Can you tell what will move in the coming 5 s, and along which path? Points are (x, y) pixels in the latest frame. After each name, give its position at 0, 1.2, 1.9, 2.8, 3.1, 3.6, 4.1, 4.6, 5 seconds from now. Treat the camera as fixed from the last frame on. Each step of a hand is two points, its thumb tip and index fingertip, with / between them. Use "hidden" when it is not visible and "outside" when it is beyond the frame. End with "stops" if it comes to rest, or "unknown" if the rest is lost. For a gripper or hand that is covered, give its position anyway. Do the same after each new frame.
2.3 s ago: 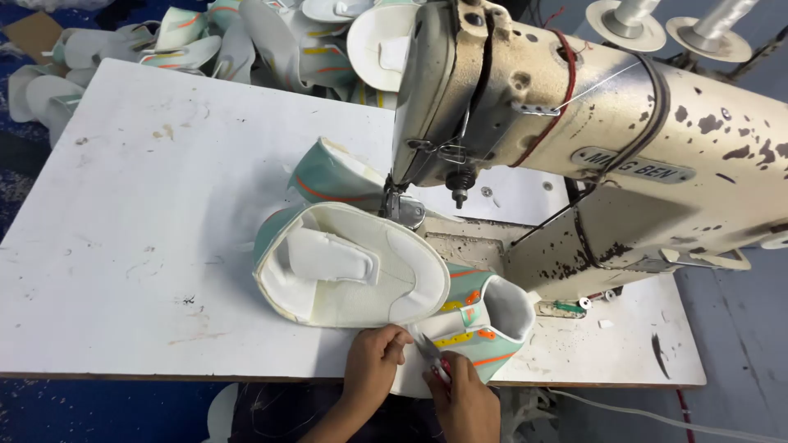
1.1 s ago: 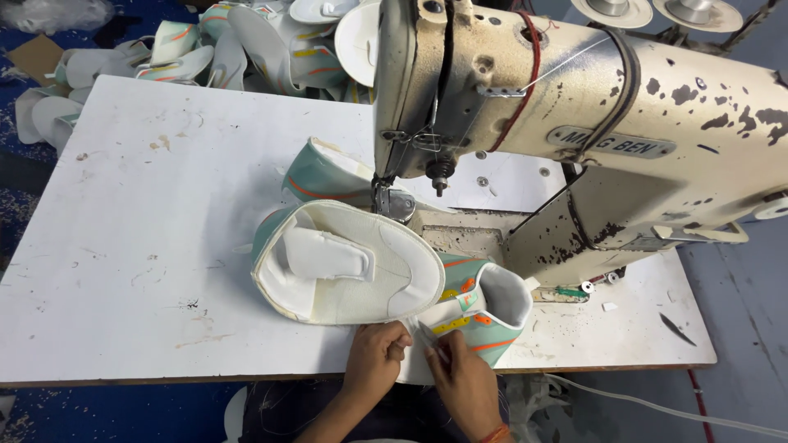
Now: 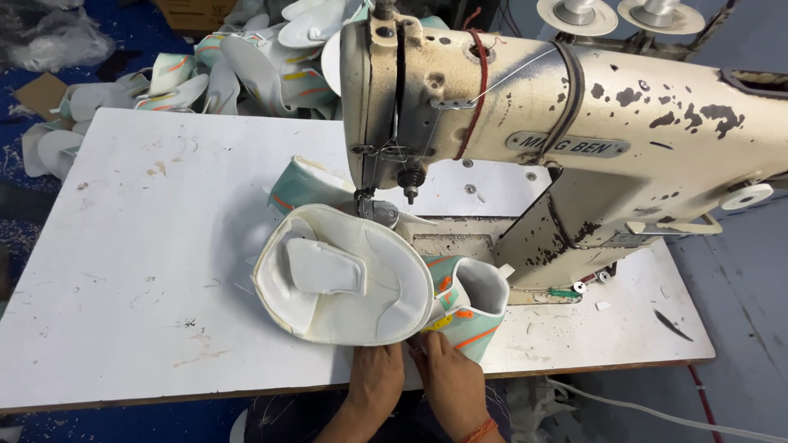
red-handled thread snips: hidden (527, 338) (553, 354) (522, 351) (476, 356) (490, 347) (487, 349) (481, 355) (444, 374)
white and mint shoe upper: (461, 310) (437, 345) (437, 356) (443, 323) (446, 327) (441, 330) (431, 344) (438, 341) (450, 338)
white and mint shoe upper: (340, 274) (340, 274) (293, 240) (336, 267) stops
left hand: (396, 347)/(390, 319) (368, 350)/(363, 319) (324, 309)/(329, 286) (440, 397)/(457, 378) (424, 356)/(436, 340) (437, 375)/(431, 373) (363, 369)/(357, 367) (404, 386)/(412, 369) (411, 360)/(413, 362)
right hand: (415, 352)/(428, 345) (508, 335)/(519, 330) (533, 347)/(542, 347) (504, 344)/(509, 337) (468, 358)/(472, 351) (484, 352)/(479, 351) (481, 350)/(481, 349) (469, 359)/(475, 352) (440, 386)/(454, 372)

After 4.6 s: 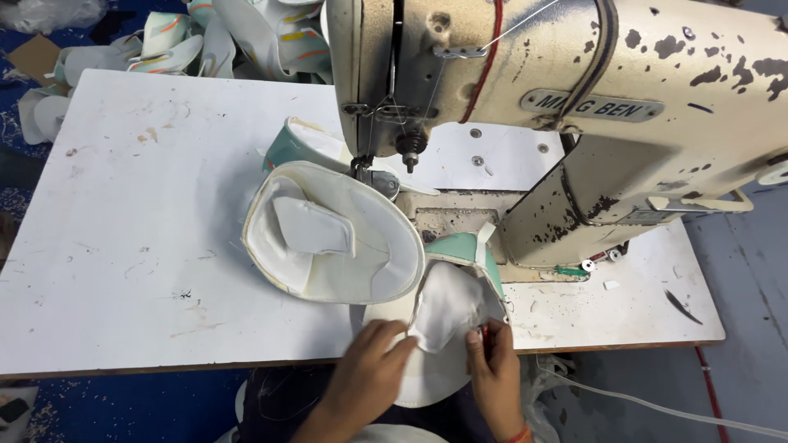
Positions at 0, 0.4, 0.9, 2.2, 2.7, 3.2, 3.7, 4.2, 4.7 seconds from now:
red-handled thread snips: (485, 329) (446, 346) (441, 348) (438, 341) (433, 340) (429, 339) (426, 340) (429, 351) (438, 340)
left hand: (404, 358)/(413, 341) (413, 332)/(415, 333) (421, 331)/(418, 333) (412, 330)/(406, 325) (412, 330)/(409, 326) (411, 333)/(408, 335) (407, 334)/(408, 335) (422, 359)/(417, 356) (257, 323)/(259, 307)
right hand: (472, 332)/(479, 325) (442, 357)/(457, 345) (442, 358)/(459, 356) (433, 351)/(455, 342) (433, 351)/(450, 346) (433, 353)/(445, 345) (429, 348)/(441, 340) (424, 349)/(436, 343) (430, 350)/(443, 351)

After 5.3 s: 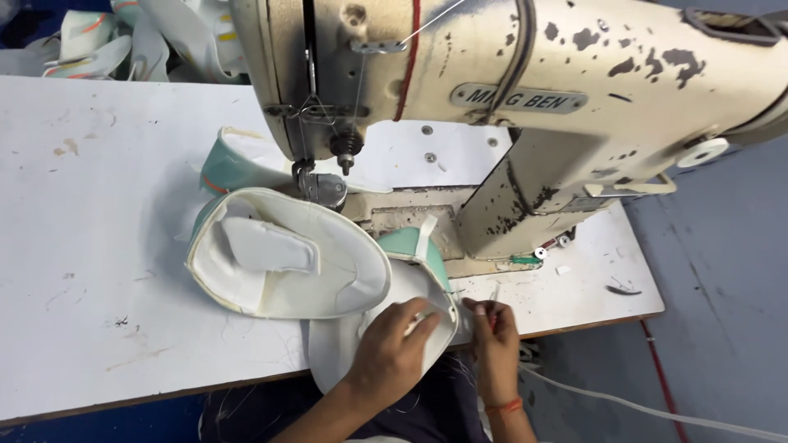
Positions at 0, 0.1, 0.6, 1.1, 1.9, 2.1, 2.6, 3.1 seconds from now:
red-handled thread snips: (494, 310) (480, 314) (455, 322) (442, 328) (448, 325) (461, 324) (592, 348) (541, 326)
white and mint shoe upper: (400, 308) (390, 308) (383, 331) (376, 329) (382, 333) (394, 333) (471, 336) (417, 330)
left hand: (423, 333)/(435, 316) (449, 312)/(447, 284) (425, 317)/(416, 318) (418, 318)/(409, 322) (351, 323)/(345, 325) (377, 349)/(378, 348) (358, 315)/(367, 297) (275, 313)/(283, 341)
right hand: (482, 305)/(481, 307) (469, 311)/(466, 313) (435, 321)/(444, 320) (435, 336)/(449, 315) (425, 332)/(442, 314) (435, 322)/(444, 306) (547, 340)/(568, 326) (505, 324)/(517, 304)

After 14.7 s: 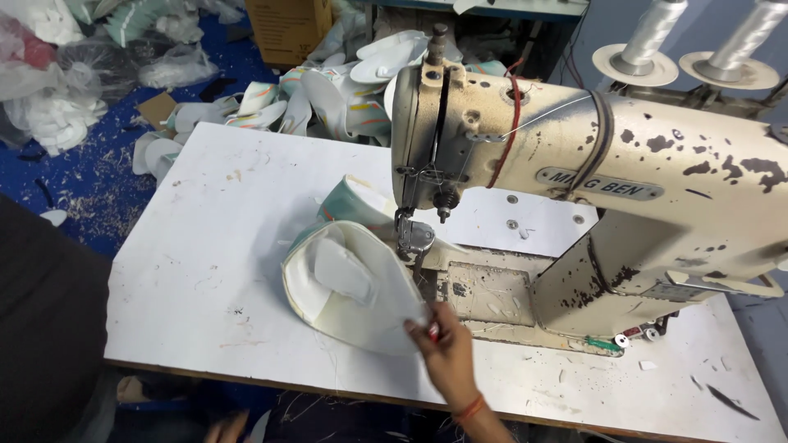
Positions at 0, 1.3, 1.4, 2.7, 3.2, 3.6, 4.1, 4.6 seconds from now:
red-handled thread snips: (433, 329) (448, 422) (440, 428) (508, 375) outside (555, 432) outside (411, 426)
white and mint shoe upper: (351, 285) (287, 317) (260, 290) (345, 385) (396, 349) (388, 363) (381, 353) (376, 355)
white and mint shoe upper: (362, 209) (382, 367) (347, 344) (415, 340) (545, 348) (504, 339) (463, 311) (452, 314)
left hand: (256, 411)/(249, 384) (252, 376)/(261, 336) (239, 342)/(253, 315) (341, 370)/(333, 308) (382, 419)/(364, 424) (335, 426)/(356, 412) (377, 394)/(388, 384) (369, 382)/(376, 374)
right hand: (411, 328)/(422, 315) (439, 385)/(446, 380) (438, 382)/(444, 379) (474, 370)/(473, 361) (588, 412)/(601, 389) (533, 412)/(537, 424) outside/(454, 425) (401, 442)/(410, 406)

